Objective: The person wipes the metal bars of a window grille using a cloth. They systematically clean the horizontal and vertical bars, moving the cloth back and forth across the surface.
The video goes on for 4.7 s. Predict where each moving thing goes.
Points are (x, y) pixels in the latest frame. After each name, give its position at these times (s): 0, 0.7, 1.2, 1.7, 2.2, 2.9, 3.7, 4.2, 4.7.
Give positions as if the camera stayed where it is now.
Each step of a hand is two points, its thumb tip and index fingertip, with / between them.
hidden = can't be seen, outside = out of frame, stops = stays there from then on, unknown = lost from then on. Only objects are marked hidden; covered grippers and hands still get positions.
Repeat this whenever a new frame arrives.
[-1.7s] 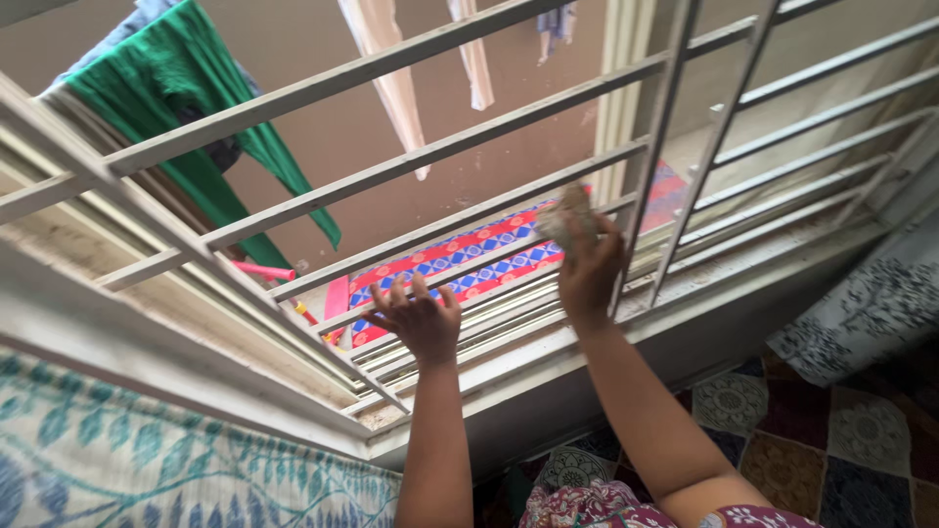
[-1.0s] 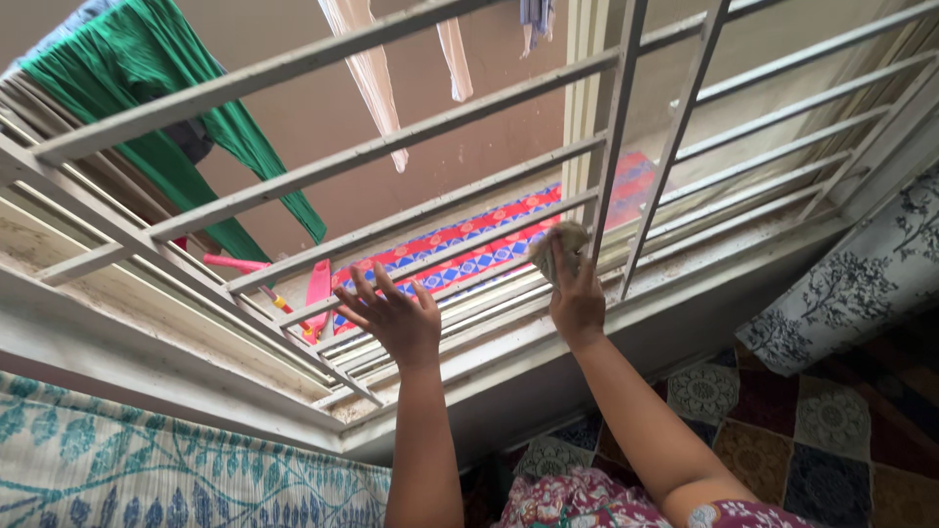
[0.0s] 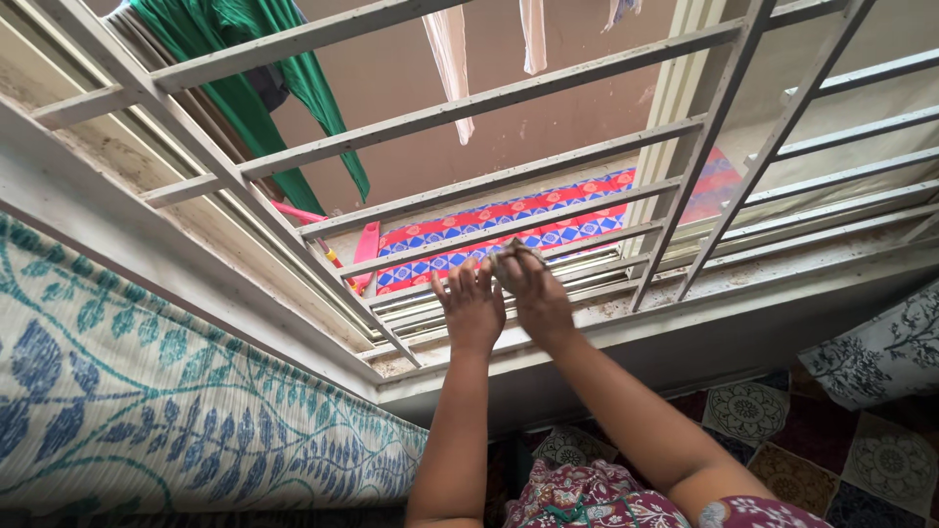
crumpled grey-beige cleaning cloth: (515, 264) (512, 265) (633, 234) (567, 248) (623, 263) (506, 300) (625, 260) (431, 311) (531, 293)
left hand: (498, 286)/(488, 260) (492, 284)/(485, 264) (501, 287)/(487, 262) (496, 290)/(486, 261) (509, 302)/(486, 274) (496, 329)/(483, 294) (507, 334)/(490, 287) (395, 354)/(372, 342) (454, 334)/(425, 316)
right hand: (521, 284)/(511, 258) (521, 299)/(517, 263) (616, 274)/(641, 225) (582, 296)/(571, 252) (607, 298)/(631, 249) (526, 332)/(506, 296) (606, 292)/(635, 245) (454, 354)/(438, 306) (549, 324)/(522, 285)

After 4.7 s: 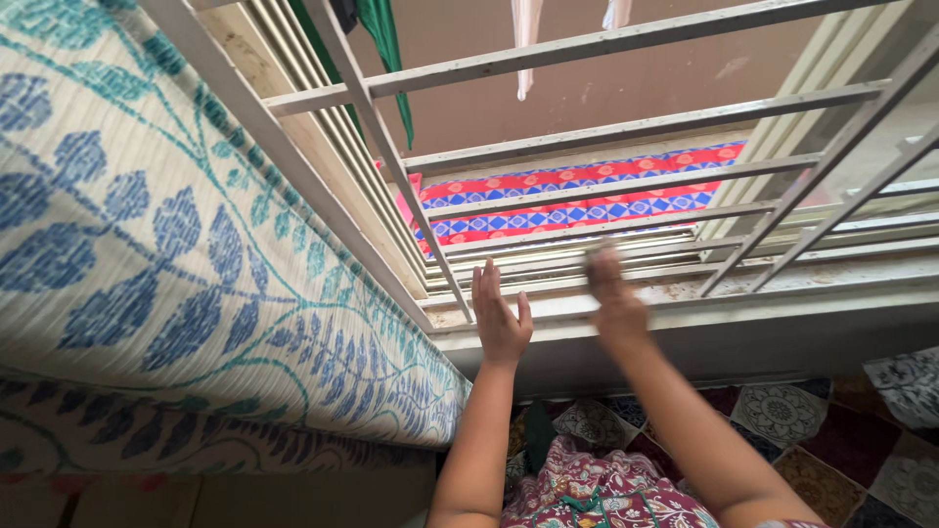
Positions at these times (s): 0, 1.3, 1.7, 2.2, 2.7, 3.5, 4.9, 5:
crumpled grey-beige cleaning cloth: (602, 265) (666, 285) (575, 290) (688, 285) (620, 297) (691, 339) stops
left hand: (521, 293)/(497, 269) (533, 327)/(511, 283) (528, 324)/(510, 283) (530, 328)/(510, 284) (551, 315)/(529, 284) (601, 291)/(592, 284) stops
right hand: (612, 300)/(596, 255) (654, 311)/(666, 264) (584, 321)/(565, 282) (673, 311)/(689, 266) (618, 315)/(609, 281) (682, 371)/(689, 325) stops

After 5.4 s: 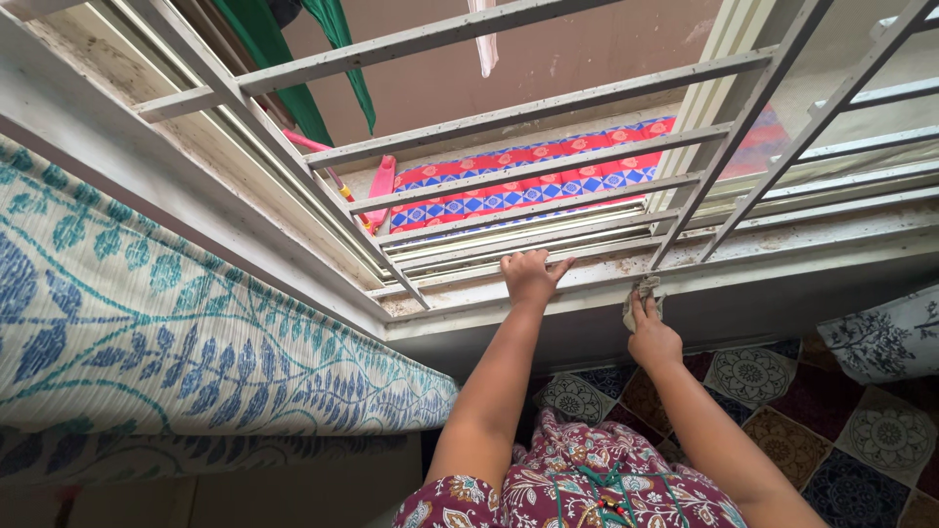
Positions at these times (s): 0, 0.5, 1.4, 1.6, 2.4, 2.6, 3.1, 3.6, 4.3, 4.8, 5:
crumpled grey-beige cleaning cloth: (643, 301) (629, 306) (635, 244) (636, 245) (645, 246) (582, 259) (580, 260) (578, 261) (640, 250) (686, 244) (803, 127)
left hand: (576, 260)/(544, 267) (563, 260)/(548, 263) (553, 255)/(550, 261) (544, 256)/(555, 254) (542, 255)/(550, 260) (545, 255)/(552, 260) (557, 263)/(557, 257) (543, 250)/(549, 260) (532, 242)/(540, 245) (569, 274)/(552, 250) (629, 279)/(607, 244)
right hand: (636, 337)/(638, 291) (630, 317)/(632, 288) (634, 266)/(633, 228) (630, 270)/(635, 229) (629, 274)/(637, 226) (559, 293)/(559, 248) (572, 297)/(559, 255) (559, 299)/(556, 252) (620, 289)/(644, 238) (693, 267)/(698, 226) (792, 140)/(851, 104)

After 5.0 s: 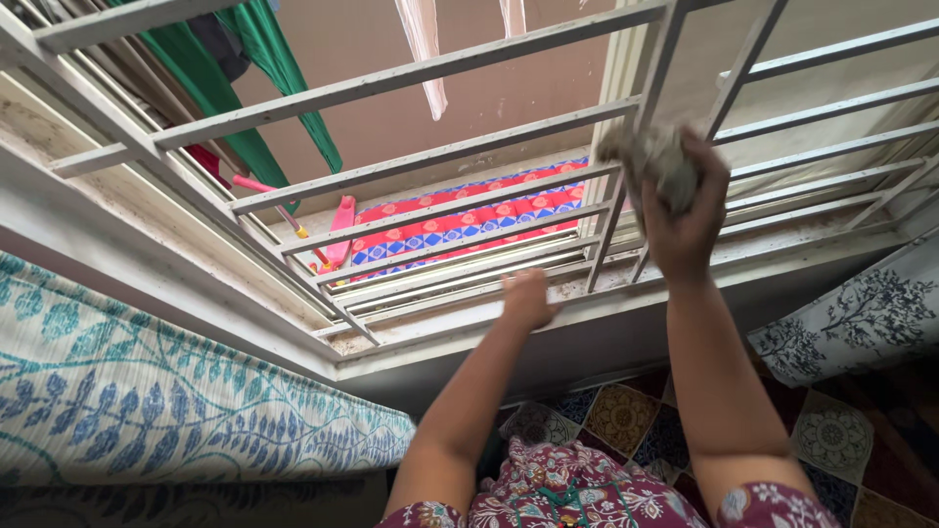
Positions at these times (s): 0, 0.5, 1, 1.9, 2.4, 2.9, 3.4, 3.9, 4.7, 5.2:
crumpled grey-beige cleaning cloth: (653, 166) (631, 152) (598, 266) (602, 243) (633, 226) (653, 249) (695, 148) (651, 239) (640, 275) (697, 146)
left hand: (561, 306)/(538, 275) (603, 154)/(583, 168) (619, 172)/(595, 163) (607, 194)/(588, 156) (650, 183)/(597, 163) (647, 174)/(592, 168) (636, 165)/(589, 176) (634, 160)/(586, 178) (626, 155)/(587, 174) (623, 153)/(588, 172)
right hand: (648, 177)/(683, 146) (618, 156)/(650, 139) (600, 274)/(610, 249) (602, 243)/(613, 219) (631, 234)/(643, 219) (655, 250)/(673, 240) (681, 138)/(720, 129) (640, 235)/(664, 231) (638, 267)/(652, 266) (674, 139)/(718, 131)

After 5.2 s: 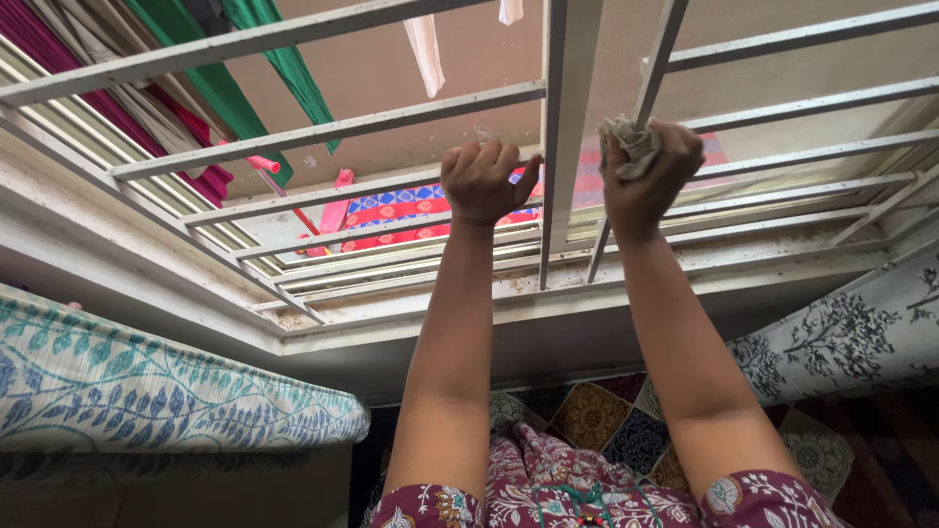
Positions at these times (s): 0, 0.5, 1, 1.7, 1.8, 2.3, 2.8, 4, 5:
crumpled grey-beige cleaning cloth: (629, 147) (587, 285) (564, 14) (547, 109) (549, 36) (548, 221) (544, 208) outside outside
left hand: (539, 148)/(506, 166) (538, 156)/(512, 162) (524, 150)/(504, 167) (519, 173)/(510, 157) (522, 176)/(514, 158) (518, 175)/(525, 148) (524, 170)/(522, 152) (531, 177)/(519, 150) (533, 174)/(516, 155)
right hand: (606, 137)/(651, 133) (583, 289)/(595, 276) outside (563, 76)/(558, 83) outside/(567, 6) (535, 211)/(555, 200) (545, 186)/(552, 185) outside outside

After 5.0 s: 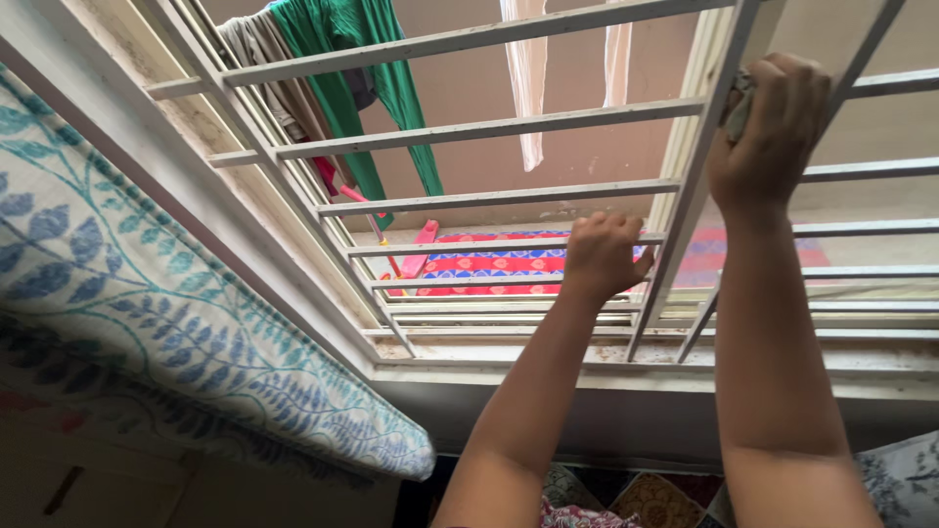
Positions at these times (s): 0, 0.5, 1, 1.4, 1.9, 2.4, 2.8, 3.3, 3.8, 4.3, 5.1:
crumpled grey-beige cleaning cloth: (739, 106) (691, 150) (463, 131) hidden hidden hidden (641, 109) (617, 132) (594, 154) (573, 175) (623, 185)
left hand: (646, 254)/(632, 236) (567, 203)/(558, 184) (535, 217)/(511, 183) (512, 208)/(509, 179) (519, 200)/(506, 187) (504, 199)/(499, 178) (467, 205)/(445, 181) (414, 199)/(395, 184) (415, 197)/(399, 189) (418, 197)/(404, 188) (416, 200)/(406, 190)
right hand: (739, 106)/(749, 82) (683, 131)/(714, 136) (428, 118)/(460, 115) (548, 93)/(564, 107) (489, 95)/(499, 108) (366, 144)/(353, 123) (630, 125)/(632, 106) (370, 142)/(376, 125) (396, 143)/(373, 108) (561, 179)/(572, 158) (608, 192)/(608, 180)

